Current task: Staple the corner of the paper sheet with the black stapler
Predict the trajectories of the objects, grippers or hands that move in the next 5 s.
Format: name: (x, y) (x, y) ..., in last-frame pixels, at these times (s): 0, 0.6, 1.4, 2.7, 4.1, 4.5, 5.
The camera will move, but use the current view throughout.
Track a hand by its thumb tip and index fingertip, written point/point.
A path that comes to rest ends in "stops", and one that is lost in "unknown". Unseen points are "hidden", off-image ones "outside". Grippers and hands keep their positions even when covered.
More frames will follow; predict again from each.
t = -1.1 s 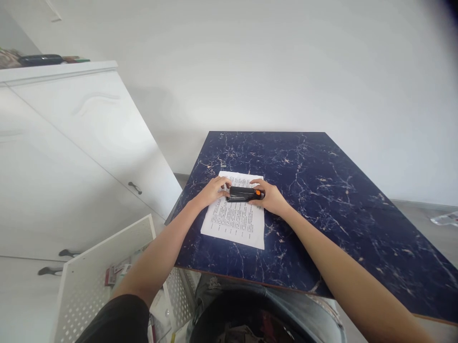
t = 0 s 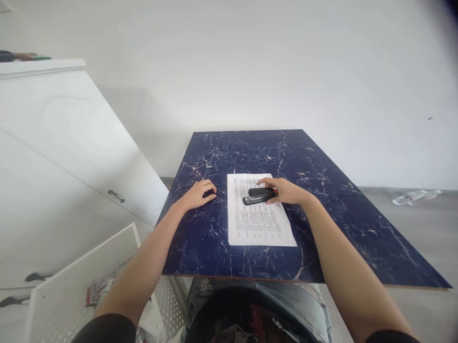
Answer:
left hand: (216, 196)/(216, 195) (240, 188)/(245, 183) (241, 183)/(244, 180) (242, 183)/(246, 185) (239, 183)/(246, 186) stops
right hand: (267, 202)/(257, 187) (274, 201)/(264, 189) (294, 170)/(283, 173) (279, 185)/(273, 187) stops

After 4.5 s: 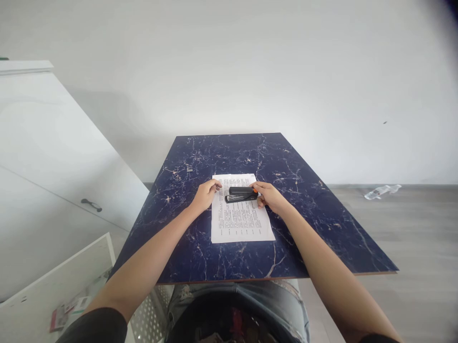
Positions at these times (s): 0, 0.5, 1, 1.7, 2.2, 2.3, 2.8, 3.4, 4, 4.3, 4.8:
left hand: (215, 186)/(222, 188) (216, 187)/(222, 188) (218, 189)/(225, 189) (193, 180)/(189, 173) (226, 195)/(229, 189) (230, 201)/(231, 191) (228, 204)/(229, 196) stops
right hand: (254, 186)/(250, 188) (253, 186)/(250, 188) (268, 175)/(264, 169) (255, 184)/(252, 187) (250, 187)/(247, 185) (255, 182)/(251, 186) (252, 185)/(249, 188) (251, 185)/(248, 189) (252, 185)/(248, 188) (245, 192)/(244, 191) (242, 198)/(244, 188)

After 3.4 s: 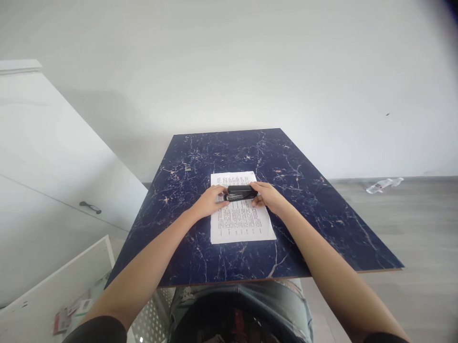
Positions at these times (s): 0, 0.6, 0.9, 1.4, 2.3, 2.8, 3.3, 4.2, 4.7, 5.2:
black stapler: (240, 192) (241, 193) (241, 192) (241, 192) (262, 177) (256, 184) (253, 184) (249, 188) stops
printed paper sheets: (240, 208) (240, 208) (240, 208) (240, 208) (219, 235) (218, 252) (221, 255) (228, 245) stops
left hand: (228, 203)/(229, 196) (228, 203)/(229, 195) (229, 203)/(229, 196) (225, 201)/(229, 194) (218, 199)/(226, 194) (222, 199)/(227, 197) (231, 204)/(230, 201) (233, 199)/(238, 196) (230, 204)/(243, 199) (219, 201)/(241, 198)
right hand: (250, 183)/(248, 188) (252, 183)/(248, 187) (244, 191)/(244, 190) (242, 197)/(244, 187) (265, 178)/(264, 169) (259, 185)/(254, 177) (257, 186)/(252, 178) (253, 192)/(246, 185) (253, 191)/(246, 184) (261, 172)/(254, 172)

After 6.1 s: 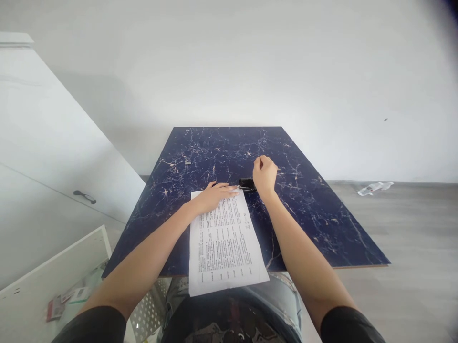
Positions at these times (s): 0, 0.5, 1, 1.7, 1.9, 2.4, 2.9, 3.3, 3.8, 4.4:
black stapler: (250, 184) (251, 183) (249, 183) (250, 184) (253, 184) (239, 175) (234, 180) (238, 182) stops
printed paper sheets: (225, 237) (225, 237) (225, 237) (225, 238) (228, 238) (228, 226) (236, 214) stops
left hand: (216, 196)/(239, 194) (216, 195)/(239, 194) (220, 195)/(240, 197) (222, 197)/(240, 195) (229, 203)/(240, 196) (228, 204)/(234, 192) (228, 202)/(233, 197) (227, 201)/(226, 200) (226, 197)/(225, 196) (224, 188)/(223, 183)
right hand: (261, 159)/(256, 167) (241, 169)/(240, 172) (240, 173)/(239, 173) (247, 186)/(245, 179) (256, 189)/(255, 187) (238, 179)/(244, 179) (236, 184)/(239, 183) (238, 187)/(236, 181) (242, 178)/(238, 173) (255, 174)/(249, 179)

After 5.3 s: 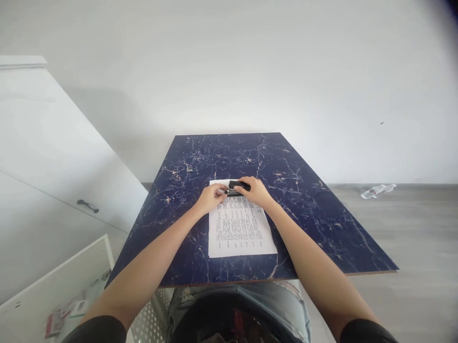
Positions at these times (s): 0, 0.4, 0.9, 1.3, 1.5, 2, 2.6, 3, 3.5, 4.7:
black stapler: (240, 189) (240, 188) (241, 188) (241, 188) (241, 188) (240, 187) (239, 182) (232, 183) (239, 179) (237, 190)
left hand: (226, 196)/(228, 191) (226, 196)/(228, 191) (226, 196)/(228, 191) (226, 197)/(227, 189) (225, 197)/(226, 188) (224, 193)/(229, 191) (212, 178)/(218, 179) (210, 181)/(217, 178) (209, 180)/(209, 179) (212, 180)/(212, 181)
right hand: (236, 187)/(236, 185) (249, 174)/(244, 183) (253, 177)/(247, 181) (252, 177)/(247, 181) (251, 177)/(247, 182) (240, 191)/(240, 186) (240, 185)/(240, 180) (238, 189)/(227, 189) (244, 183)/(237, 177) (258, 167)/(260, 168)

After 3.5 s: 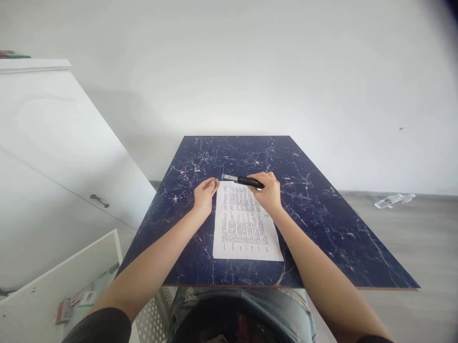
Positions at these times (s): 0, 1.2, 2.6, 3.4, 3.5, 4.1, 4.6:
black stapler: (247, 181) (245, 192) (245, 192) (256, 192) (264, 193) (316, 197) (315, 197)
printed paper sheets: (244, 220) (244, 220) (244, 220) (260, 221) (267, 221) (324, 228) (323, 226)
left hand: (217, 181)/(217, 180) (220, 181)/(221, 182) (231, 195)/(231, 191) (222, 188)/(223, 188) (223, 189)/(224, 189) (224, 192)/(225, 192) (224, 193)/(226, 193)
right hand: (252, 185)/(245, 179) (267, 170)/(269, 171) (250, 195)/(247, 185) (264, 199)/(259, 188) (271, 200)/(267, 189) (321, 205)/(318, 192) (322, 205)/(326, 187)

